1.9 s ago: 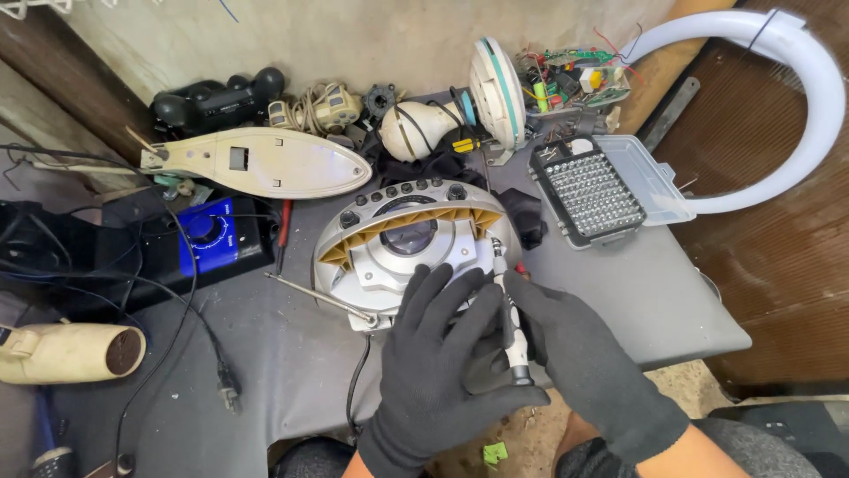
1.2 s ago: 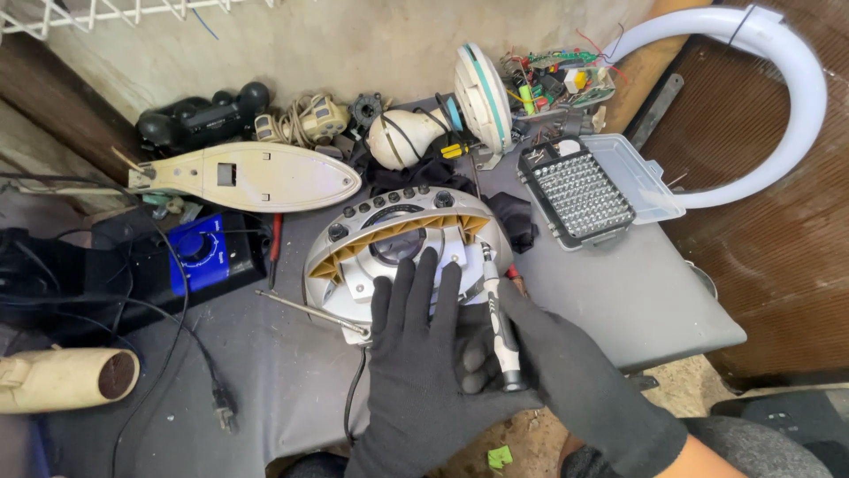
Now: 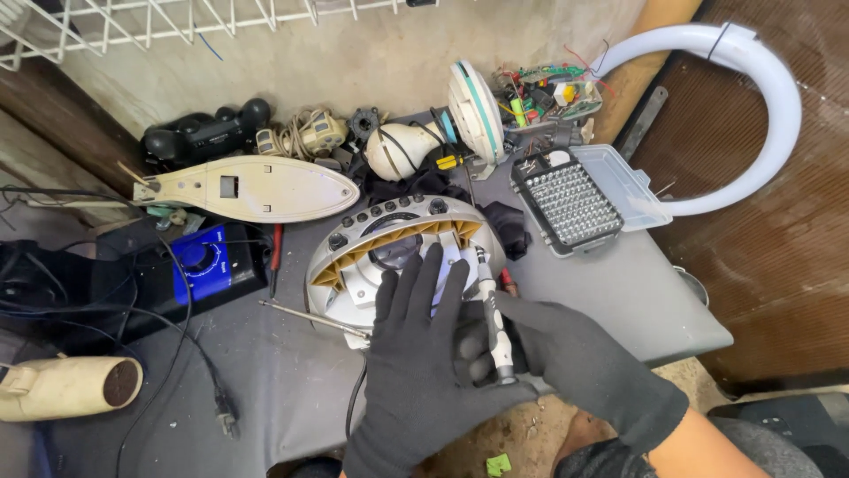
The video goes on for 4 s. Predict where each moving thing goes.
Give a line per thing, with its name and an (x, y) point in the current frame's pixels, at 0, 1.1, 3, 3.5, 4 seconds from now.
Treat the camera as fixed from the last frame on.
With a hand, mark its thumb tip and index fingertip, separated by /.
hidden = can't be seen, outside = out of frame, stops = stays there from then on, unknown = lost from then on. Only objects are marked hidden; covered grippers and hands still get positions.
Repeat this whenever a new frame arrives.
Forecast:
white and grey precision screwdriver: (495, 320) (491, 315) (493, 308) (507, 314) (518, 313)
left hand: (535, 388)/(465, 264) (509, 392)/(475, 246) unknown
right hand: (490, 294)/(460, 337) (468, 270)/(463, 338) (495, 273)/(462, 288) (493, 275)/(468, 300) (508, 271)/(476, 293)

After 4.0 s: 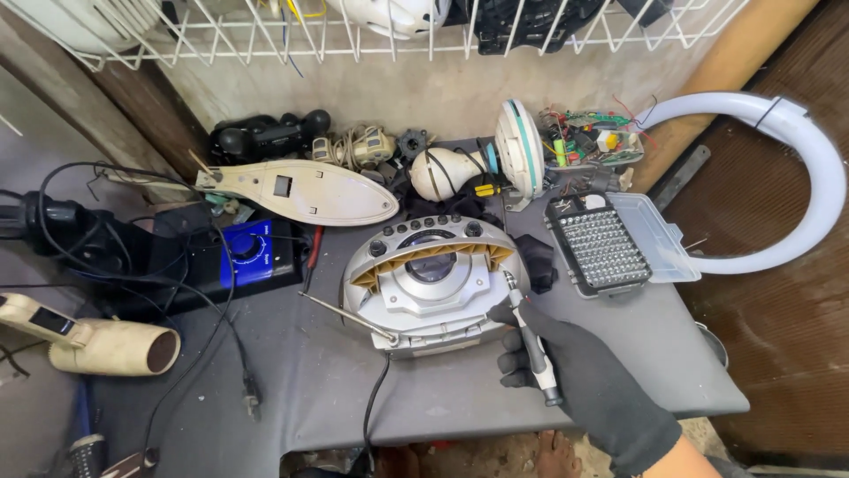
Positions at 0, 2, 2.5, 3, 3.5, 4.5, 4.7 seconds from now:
white and grey precision screwdriver: (531, 341) (514, 331) (516, 337) (513, 338) (507, 335) stops
left hand: (562, 429)/(565, 437) (456, 391)/(456, 368) (556, 407)/(534, 332) (527, 392)/(536, 348) (529, 398)/(480, 290) (530, 388)/(487, 279) (533, 390)/(486, 275)
right hand: (527, 301)/(493, 317) (510, 303)/(473, 298) (515, 288)/(485, 301) (512, 299)/(480, 315) (507, 309)/(489, 341) (514, 294)/(488, 328) (502, 302)/(487, 330)

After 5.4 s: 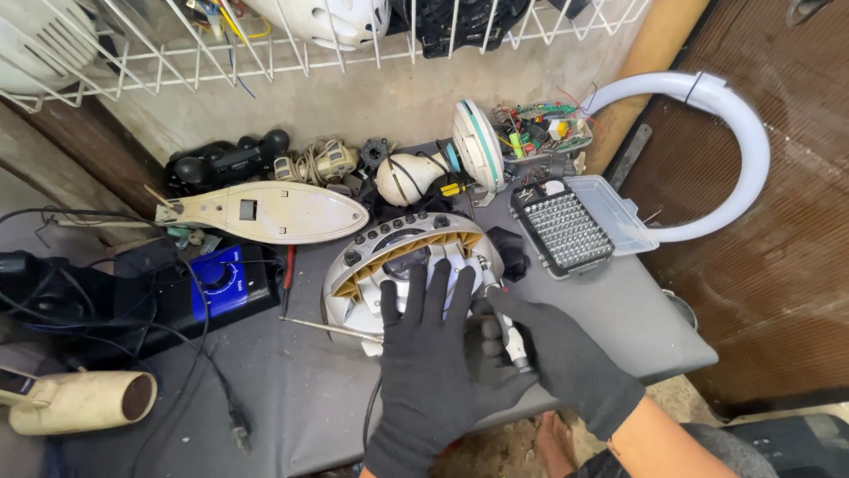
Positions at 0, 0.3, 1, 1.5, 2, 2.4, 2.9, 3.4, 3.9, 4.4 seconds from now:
white and grey precision screwdriver: (505, 320) (502, 311) (502, 312) (504, 313) (501, 309) (505, 310) (503, 311) (504, 302) (503, 300) (497, 309)
left hand: (532, 370)/(469, 268) (532, 373)/(469, 264) (533, 364)/(473, 261) (524, 350)/(472, 265) (531, 355)/(475, 264) (534, 358)/(476, 262) (533, 356)/(475, 261) (539, 353)/(482, 252) (534, 352)/(490, 247) (520, 360)/(486, 251)
right hand: (491, 282)/(476, 315) (498, 286)/(479, 315) (500, 286)/(492, 322) (495, 283)/(485, 320) (493, 281)/(484, 318) (498, 285)/(486, 315) (490, 282)/(487, 323) (495, 274)/(488, 319) (499, 270)/(487, 310) (494, 282)/(482, 310)

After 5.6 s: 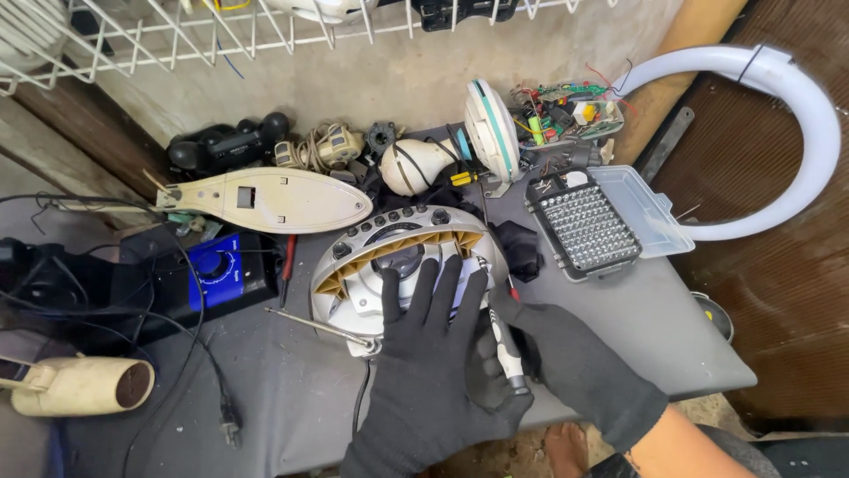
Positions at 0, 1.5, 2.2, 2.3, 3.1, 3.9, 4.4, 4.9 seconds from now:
white and grey precision screwdriver: (503, 336) (510, 332) (508, 331) (509, 331) (512, 327) stops
left hand: (529, 394)/(484, 273) (539, 392)/(499, 271) (549, 397)/(492, 272) (548, 397)/(491, 271) (551, 394)/(488, 272) (557, 382)/(468, 266) (556, 375)/(470, 266) (554, 372)/(476, 266)
right hand: (491, 284)/(480, 341) (501, 291)/(493, 338) (496, 290)/(492, 346) (497, 287)/(494, 348) (507, 297)/(489, 316) (505, 292)/(493, 336) (510, 287)/(490, 322) (509, 297)/(490, 326)

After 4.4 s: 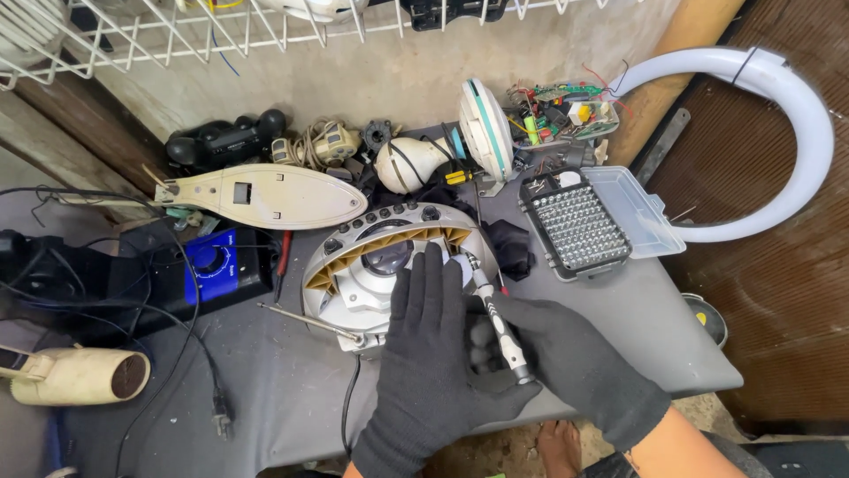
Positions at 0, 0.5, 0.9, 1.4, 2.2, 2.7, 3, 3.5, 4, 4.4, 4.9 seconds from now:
white and grey precision screwdriver: (499, 324) (499, 323) (498, 316) (491, 323) (472, 337) (483, 333) (486, 336) (486, 331) stops
left hand: (537, 376)/(454, 266) (535, 372)/(460, 267) (536, 378)/(461, 266) (526, 376)/(458, 270) (493, 403)/(453, 271) (520, 402)/(460, 270) (524, 388)/(461, 270) (522, 398)/(460, 268) (514, 401)/(449, 268) (513, 392)/(452, 270) (516, 394)/(452, 270)
right hand: (495, 288)/(475, 322) (494, 298)/(475, 327) (495, 283)/(470, 303) (480, 277)/(482, 341) (462, 293)/(453, 336) (477, 299)/(461, 346) (470, 297)/(475, 348) (475, 298)/(469, 356) (481, 307)/(454, 317) (480, 300)/(460, 328) (486, 299)/(460, 316)

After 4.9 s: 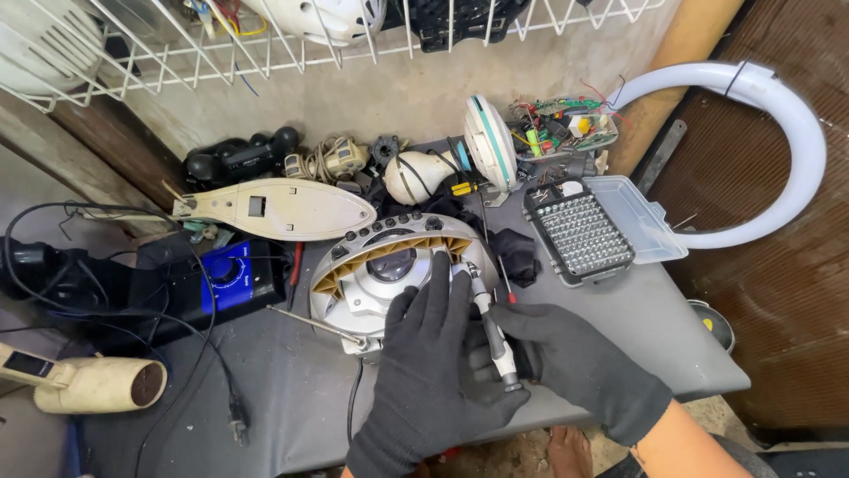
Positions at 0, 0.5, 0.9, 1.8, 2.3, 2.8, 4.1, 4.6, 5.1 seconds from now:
right hand: (495, 302)/(470, 318) (485, 312)/(485, 345) (492, 295)/(474, 322) (500, 300)/(476, 322) (490, 300)/(474, 333) (492, 311)/(474, 321) (503, 300)/(485, 330) (488, 289)/(479, 333) (516, 297)/(484, 286)

